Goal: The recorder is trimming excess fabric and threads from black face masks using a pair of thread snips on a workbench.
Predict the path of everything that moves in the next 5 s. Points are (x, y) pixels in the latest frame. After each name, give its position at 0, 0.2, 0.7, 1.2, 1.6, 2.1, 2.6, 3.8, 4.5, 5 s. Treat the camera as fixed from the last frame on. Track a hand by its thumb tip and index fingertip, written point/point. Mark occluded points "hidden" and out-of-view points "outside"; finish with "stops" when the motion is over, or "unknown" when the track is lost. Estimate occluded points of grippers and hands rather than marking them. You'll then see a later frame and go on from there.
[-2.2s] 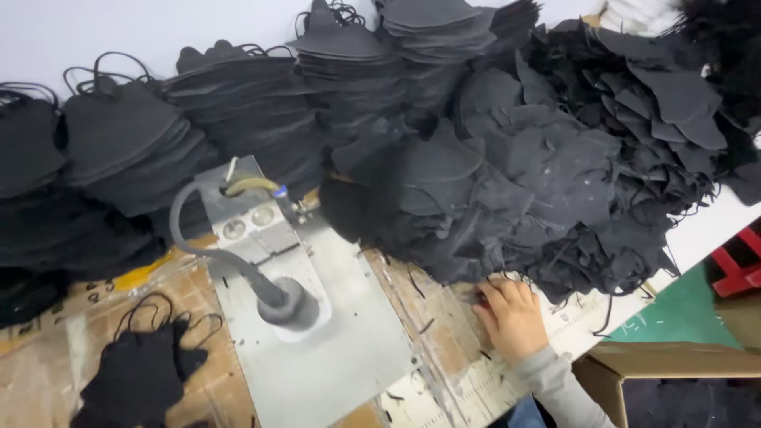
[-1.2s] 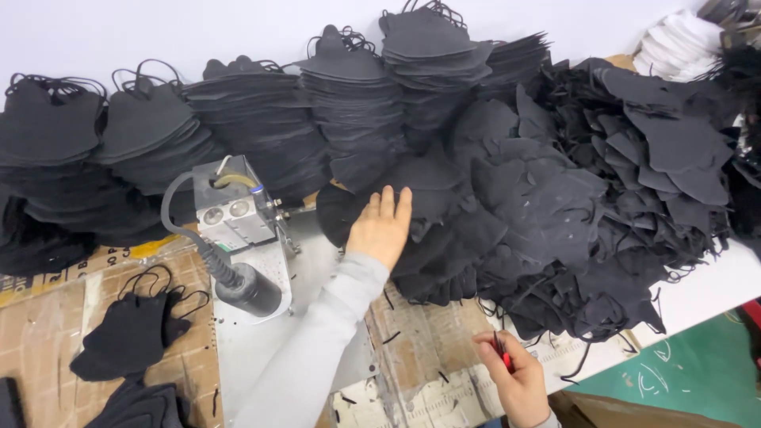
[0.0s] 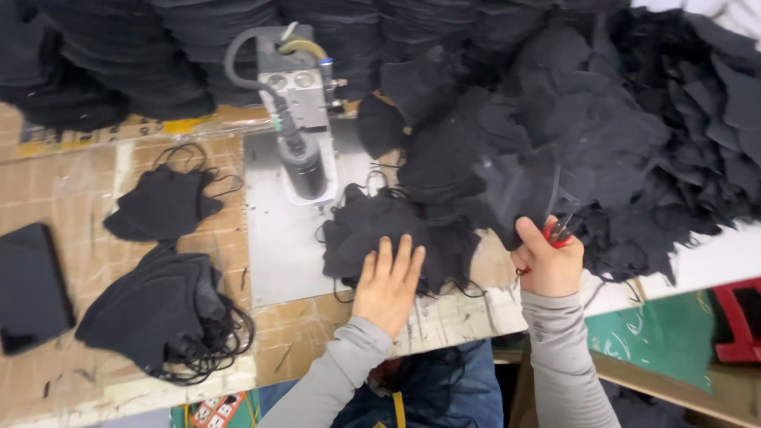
red thread snips: (555, 233) (586, 246) outside (555, 293) (509, 285) (530, 317) (505, 294) (480, 339) (476, 351) (462, 358)
black face mask: (521, 190) (542, 205) (639, 421) hidden hidden hidden hidden hidden hidden hidden
black face mask: hidden hidden hidden (462, 247) (425, 228) (425, 236) (451, 271) (430, 331) (420, 302) (424, 325)
left hand: (408, 283)/(420, 247) (401, 290)/(417, 249) (432, 254)/(426, 220) (434, 234)/(420, 235) (396, 230)/(387, 229) (382, 239)/(381, 236) (399, 282)/(392, 261) (429, 366)/(421, 347) (413, 355)/(412, 333) (414, 349)/(410, 332)
right hand: (520, 224)/(532, 232) (550, 238)/(566, 247) outside (524, 280)/(520, 269) (474, 284)/(473, 279) (495, 309)/(495, 298) (471, 293)/(481, 300) (448, 344)/(448, 347) (435, 356)/(427, 332) (424, 356)/(420, 343)

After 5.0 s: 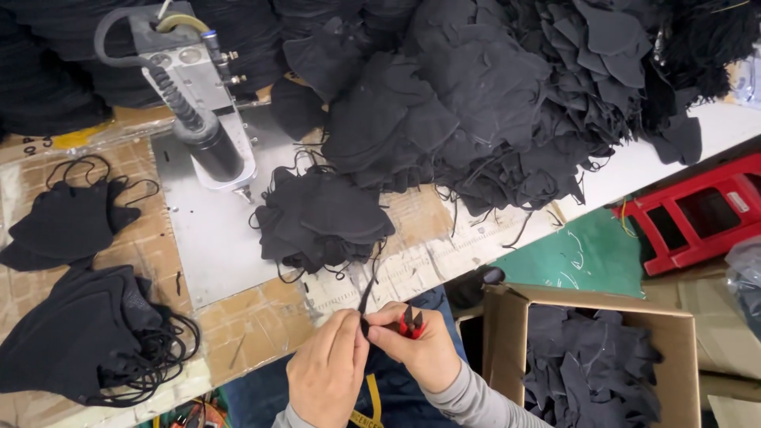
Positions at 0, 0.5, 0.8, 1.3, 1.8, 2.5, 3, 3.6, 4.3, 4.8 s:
red thread snips: (410, 325) (452, 300) (469, 288) (476, 281) (444, 307) (426, 310) (468, 290) (378, 309) (394, 304) (391, 332)
black face mask: (366, 303) (368, 311) (381, 308) (422, 284) (326, 298) (357, 278) (352, 253) (347, 255) (325, 266) (328, 317)
left hand: (360, 329)/(352, 313) (313, 328)/(314, 313) (298, 308)/(303, 292) (322, 331)/(335, 306) (311, 309)/(311, 296) (344, 305)/(341, 278) (347, 282)/(346, 279) (352, 290)/(352, 270) (312, 288)/(315, 261) (308, 342)/(307, 310)
right hand: (374, 333)/(368, 322) (429, 311)/(423, 306) (466, 285)/(456, 276) (473, 283)/(464, 281) (425, 316)/(417, 313) (401, 325)/(392, 319) (478, 274)/(445, 270) (380, 322)/(375, 291) (399, 320)/(391, 284) (395, 338)/(385, 312)

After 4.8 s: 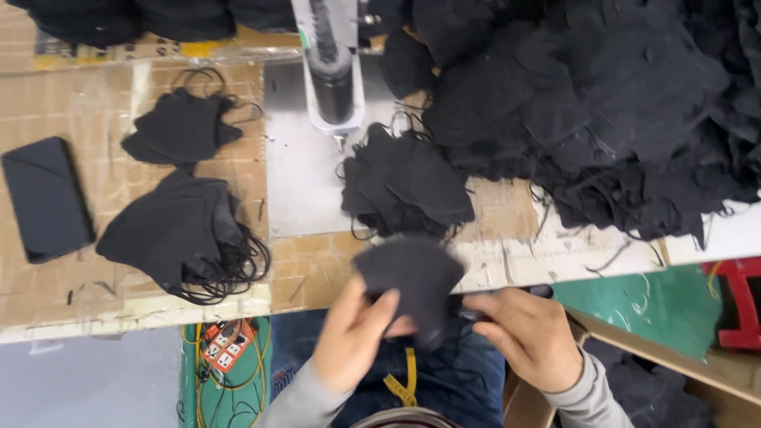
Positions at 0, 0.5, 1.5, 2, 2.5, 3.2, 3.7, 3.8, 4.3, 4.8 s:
red thread snips: (474, 315) (559, 254) (696, 157) (675, 223) (639, 257) (587, 240) (551, 266) (649, 175) (728, 127) (691, 223)
black face mask: (410, 279) (343, 256) (339, 237) (339, 237) (339, 237) (339, 237) hidden hidden hidden hidden
black face mask: hidden hidden (677, 98) (633, 160) (487, 184) (530, 227) (400, 242) (346, 240) (382, 215) (356, 226)
black face mask: hidden hidden hidden hidden hidden hidden hidden hidden (696, 76) (594, 141)
left hand: (386, 297)/(390, 266) (320, 276)/(321, 250) (513, 170)/(523, 132) (573, 168)/(580, 148) (493, 165)/(511, 179) (493, 207)/(511, 184) (364, 228)/(363, 215) (316, 232)/(313, 220) (370, 205)/(359, 184) (552, 155)/(549, 146)
right hand: (475, 323)/(474, 294) (404, 225)/(395, 179) (664, 139)/(681, 136) (643, 214)/(657, 205) (603, 246)/(592, 230) (565, 224)/(555, 227) (532, 251)/(527, 251) (607, 166)/(620, 164) (673, 110)/(699, 104) (658, 204)/(668, 191)

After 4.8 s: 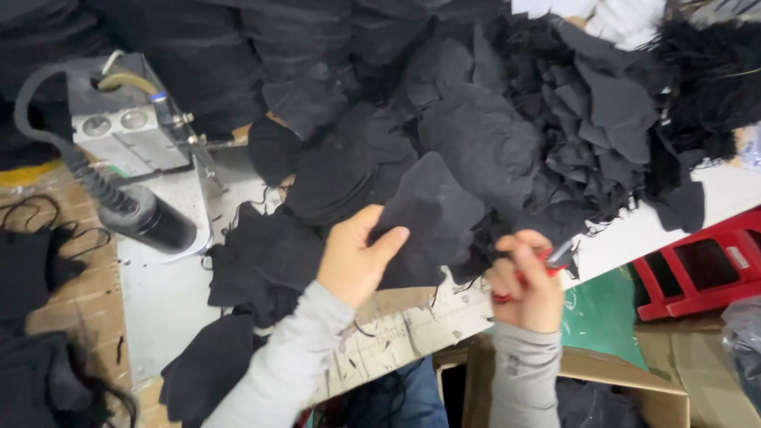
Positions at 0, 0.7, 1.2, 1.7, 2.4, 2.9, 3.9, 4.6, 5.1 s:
red thread snips: (546, 264) (595, 234) (450, 279) (455, 306) (528, 213) (486, 281) (477, 297) (495, 295) (437, 310)
black face mask: (430, 220) (363, 286) (376, 311) (244, 370) (209, 372) stops
black face mask: hidden (514, 238) (379, 298) (248, 362) (219, 367) stops
black face mask: hidden hidden hidden hidden (458, 221) (405, 276) (418, 295) (408, 313) (369, 308)
left hand: (405, 233)/(403, 222) (351, 266)/(359, 264) (376, 298)/(378, 287) (229, 348)/(235, 332) (356, 304)/(329, 252) (373, 275)/(371, 256) (349, 322)/(360, 315) (270, 311)/(294, 323) (343, 320)/(342, 306)
right hand: (516, 250)/(521, 237) (544, 218)/(554, 220) (403, 287)/(409, 250) (429, 305)/(419, 301) (490, 215)/(498, 209) (450, 289)/(438, 282) (450, 307)/(451, 296) (459, 298)/(472, 298) (441, 303)/(414, 301)

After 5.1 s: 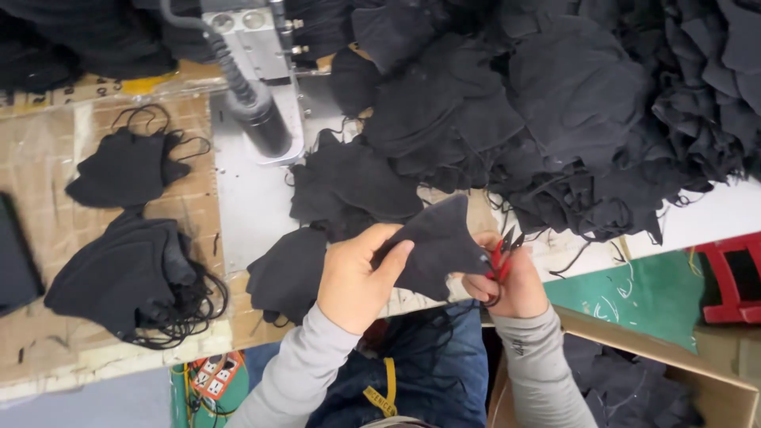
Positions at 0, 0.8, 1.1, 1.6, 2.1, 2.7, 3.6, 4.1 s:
red thread snips: (501, 258) (510, 256) (493, 266) (504, 328) (532, 350) (644, 312) (514, 310) (595, 308)
black face mask: (434, 244) (411, 253) (391, 212) (326, 223) (418, 322) hidden hidden hidden
black face mask: hidden hidden hidden hidden hidden hidden (545, 241) (503, 191)
left hand: (411, 246)/(411, 234) (387, 236)/(390, 225) (362, 198)/(364, 193) (301, 198)/(293, 184) (409, 307)/(413, 295) (472, 267)/(474, 259) (488, 190)/(499, 198) (480, 191)/(477, 181)
right hand: (506, 251)/(477, 247) (480, 263)/(465, 241) (469, 272)/(455, 272) (469, 325)/(463, 332) (483, 357)/(484, 314) (628, 292)/(635, 276) (508, 299)/(502, 285) (551, 280)/(562, 255)

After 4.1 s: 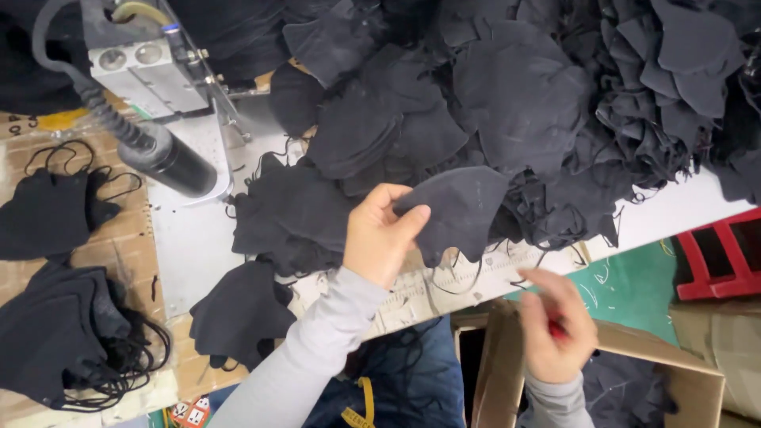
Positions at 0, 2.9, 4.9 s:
red thread snips: (555, 329) (736, 111) (547, 117)
left hand: (430, 214)/(427, 201) (167, 377)/(161, 317) unknown
right hand: (511, 300)/(520, 274) (676, 94)/(674, 91) (534, 133)/(561, 88)

